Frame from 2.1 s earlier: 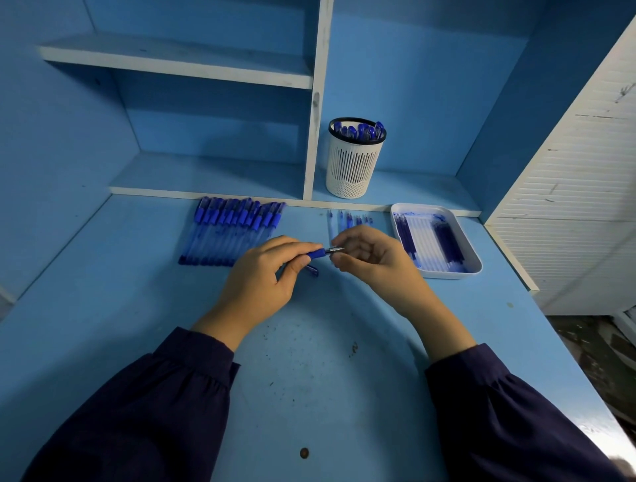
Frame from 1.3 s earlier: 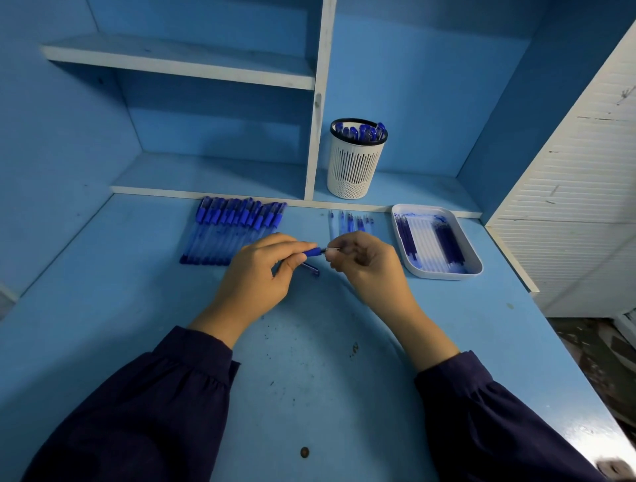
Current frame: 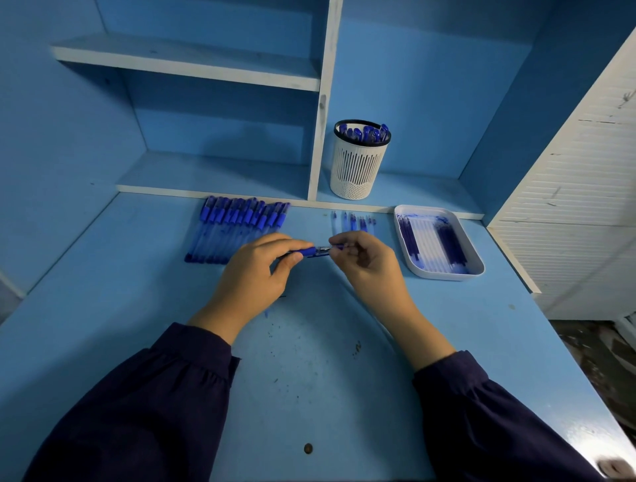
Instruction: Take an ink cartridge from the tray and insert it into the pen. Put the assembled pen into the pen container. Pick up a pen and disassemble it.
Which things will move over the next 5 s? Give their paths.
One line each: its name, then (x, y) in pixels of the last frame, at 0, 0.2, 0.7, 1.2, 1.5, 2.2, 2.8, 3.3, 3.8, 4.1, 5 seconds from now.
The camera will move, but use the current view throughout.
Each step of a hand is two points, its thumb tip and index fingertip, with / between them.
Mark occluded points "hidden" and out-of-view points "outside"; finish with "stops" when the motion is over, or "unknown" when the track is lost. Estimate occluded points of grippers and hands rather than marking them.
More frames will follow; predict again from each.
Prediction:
blue gel pen: (304, 252) (307, 256) (311, 245) (397, 181) (437, 96) (385, 134) (385, 134) (385, 134) (385, 134) (385, 134) hidden
blue pen cap: (326, 250) (326, 253) (328, 242) (428, 173) (471, 80) (389, 128) (389, 128) (389, 128) (389, 128) (389, 128) hidden
blue gel pen: (278, 224) (278, 224) (278, 224) (278, 224) (278, 224) (278, 224) (278, 224) (275, 235) (290, 238) (295, 234) (268, 220)
blue pen cap: hidden hidden hidden hidden hidden hidden (285, 206) (285, 208) (294, 210) (287, 209) (269, 178)
left hand: (298, 253)/(309, 240) (297, 256)/(310, 241) (300, 245)/(310, 231) (309, 242)/(308, 224) (318, 233)/(319, 217) (318, 233)/(318, 217) (261, 229)/(261, 217) (235, 237)/(238, 221) (235, 236)/(239, 219) (238, 232)/(245, 213) (269, 219)/(261, 186)
right hand: (334, 250)/(331, 244) (332, 251)/(332, 243) (336, 242)/(332, 230) (428, 177)/(442, 168) (478, 84)/(488, 74) (401, 131)/(398, 118) (298, 232)/(302, 221) (275, 239)/(274, 231) (284, 242)/(285, 235) (300, 241)/(295, 231) (299, 235)/(293, 217)

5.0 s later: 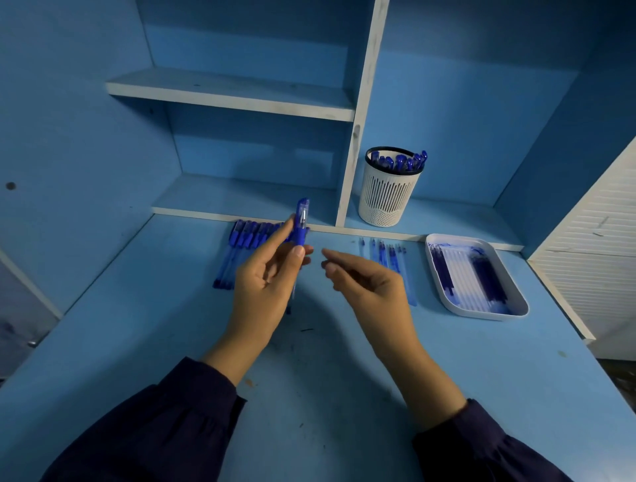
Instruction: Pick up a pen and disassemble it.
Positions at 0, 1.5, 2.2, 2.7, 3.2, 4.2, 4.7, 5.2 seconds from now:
blue gel pen: (297, 248) (330, 270) (311, 264) (319, 273) (319, 276) (308, 270) (308, 272) (315, 277)
blue pen cap: (302, 210) (348, 251) (326, 287) stops
silver pen tip cone: hidden hidden (332, 252) (333, 271) (339, 271) (337, 292) (336, 302) (333, 307)
left hand: (300, 251)/(293, 217) (330, 277)/(335, 248) (311, 270)/(314, 250) (313, 278)/(319, 262) (312, 280)/(321, 264) (304, 273)/(310, 257) (306, 274)/(312, 258) (312, 279)/(319, 264)
right hand: (329, 267)/(324, 249) (364, 238)/(358, 229) (341, 264)/(338, 273) (335, 269)/(336, 261) (341, 275)/(340, 265) (346, 282)/(346, 277) (335, 309)/(336, 298) (357, 268)/(354, 267)

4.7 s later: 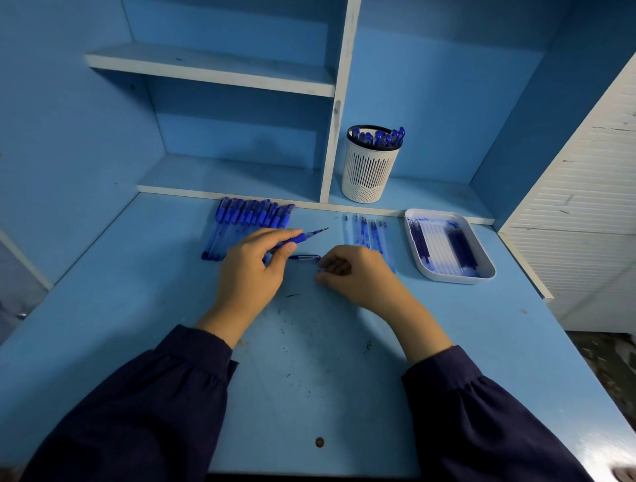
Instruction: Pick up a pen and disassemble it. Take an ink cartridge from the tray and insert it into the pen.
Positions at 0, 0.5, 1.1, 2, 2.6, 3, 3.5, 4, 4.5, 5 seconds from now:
blue gel pen: (293, 241) (299, 245) (305, 241) (306, 218) (314, 218) (335, 217) (340, 223) stops
near-empty ink cartridge: (317, 232) (323, 237) (333, 226) (341, 232) (343, 231) (344, 238) stops
full blue ink cartridge: hidden hidden hidden hidden hidden (423, 240) (427, 241) (437, 229) (400, 209) (391, 212)
left hand: (291, 242)/(296, 228) (297, 247)/(303, 233) (299, 246)/(304, 229) (299, 223)/(303, 205) (307, 220)/(314, 204) (327, 218)/(337, 203) (331, 223)/(339, 210) (331, 226)/(338, 210) (335, 228)/(343, 213) (334, 228)/(342, 213)
right hand: (320, 276)/(320, 266) (339, 236)/(336, 235) (364, 219)/(356, 208) (344, 220)/(334, 206) (347, 216)/(343, 211) (431, 239)/(419, 235) (430, 249)/(425, 243) (441, 239)/(429, 225) (393, 212)/(400, 206) (388, 213)/(392, 209)

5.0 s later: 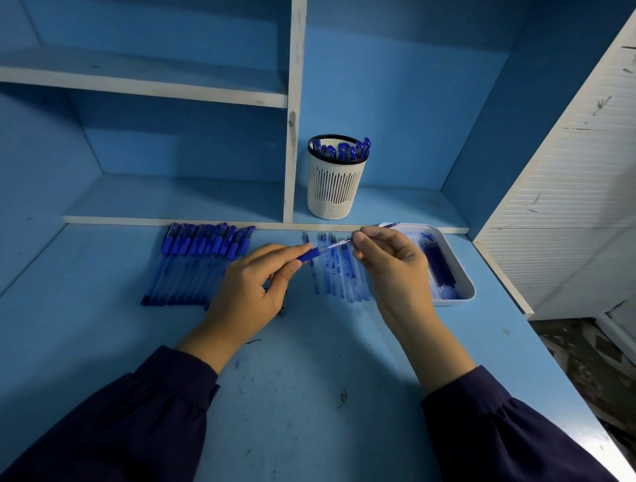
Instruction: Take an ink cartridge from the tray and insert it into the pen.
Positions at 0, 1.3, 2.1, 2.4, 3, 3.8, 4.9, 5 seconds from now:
blue gel pen: (305, 256) (292, 270) (272, 266) (277, 270) (283, 278) stops
silver pen tip cone: (281, 311) (281, 311) (309, 268) (312, 258) (305, 272) stops
full blue ink cartridge: (360, 237) (311, 261) (296, 258) (300, 261) hidden hidden hidden hidden
left hand: (296, 260)/(305, 241) (283, 272)/(293, 253) (262, 268)/(272, 251) (266, 272)/(275, 255) (271, 279)/(283, 263) stops
right hand: (357, 237)/(361, 233) (325, 262)/(317, 255) (317, 271)/(310, 265) (324, 263)/(317, 255) (311, 273)/(307, 269) (312, 279)/(308, 272) (309, 278)/(310, 271) (312, 278)/(313, 277)

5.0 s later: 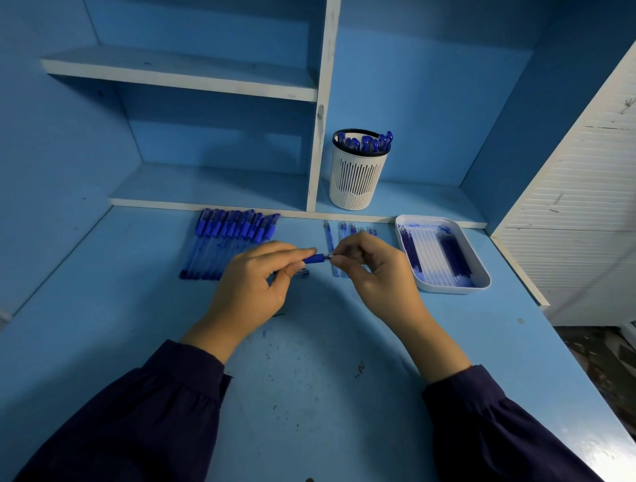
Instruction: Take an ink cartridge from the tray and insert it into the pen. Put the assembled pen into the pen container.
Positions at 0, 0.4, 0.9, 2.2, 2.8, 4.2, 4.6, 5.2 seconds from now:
blue gel pen: (311, 259) (294, 243) (280, 238) (301, 262) (315, 254) (377, 141) hidden hidden
blue pen cap: (303, 272) (303, 272) (290, 266) (320, 261) (338, 249) (383, 127) hidden hidden
silver pen tip cone: (330, 256) (313, 236) (299, 231) hidden hidden hidden hidden hidden
left hand: (297, 260)/(310, 245) (283, 245)/(290, 230) (269, 241)/(278, 226) (275, 263)/(298, 245) (301, 255)/(312, 240) (317, 238)/(315, 224) (302, 247)/(308, 225) (224, 245)/(227, 224)
right hand: (335, 259)/(336, 258) (320, 257)/(326, 253) (305, 268)/(298, 265) (329, 259)/(324, 250) (341, 252)/(337, 234) (390, 125)/(384, 122) (365, 194)/(359, 182) (257, 246)/(260, 237)

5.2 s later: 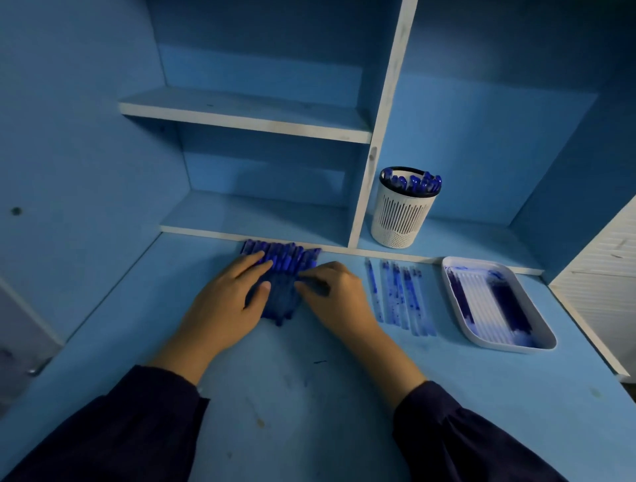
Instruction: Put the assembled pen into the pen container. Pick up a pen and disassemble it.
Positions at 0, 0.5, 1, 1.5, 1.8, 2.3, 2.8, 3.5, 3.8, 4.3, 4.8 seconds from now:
blue gel pen: (305, 279) (314, 288) (333, 290) (323, 291) (315, 290) (352, 307) (351, 304) (345, 301) (331, 284) (315, 283) (326, 296)
blue pen cap: (315, 255) (326, 260) (326, 263) (314, 244) (322, 242) (367, 296) (367, 295) (367, 281) (355, 279) (334, 304) (334, 304)
left hand: (266, 281)/(269, 258) (265, 281)/(269, 257) (265, 280)/(272, 254) (316, 276)/(312, 248) (312, 275)/(312, 249) (347, 311)/(357, 290) (344, 314)/(349, 282) (344, 309)/(351, 275) (323, 290)/(333, 268) (309, 287)/(318, 270) (320, 298)/(330, 283)
right hand: (299, 283)/(301, 273) (312, 291)/(308, 279) (336, 296)/(327, 283) (326, 308)/(326, 287) (338, 305)/(338, 280) (371, 287)/(372, 278) (369, 289)/(368, 282) (376, 272)/(376, 260) (365, 278)/(362, 268) (349, 281)/(342, 280) (342, 295)/(345, 287)

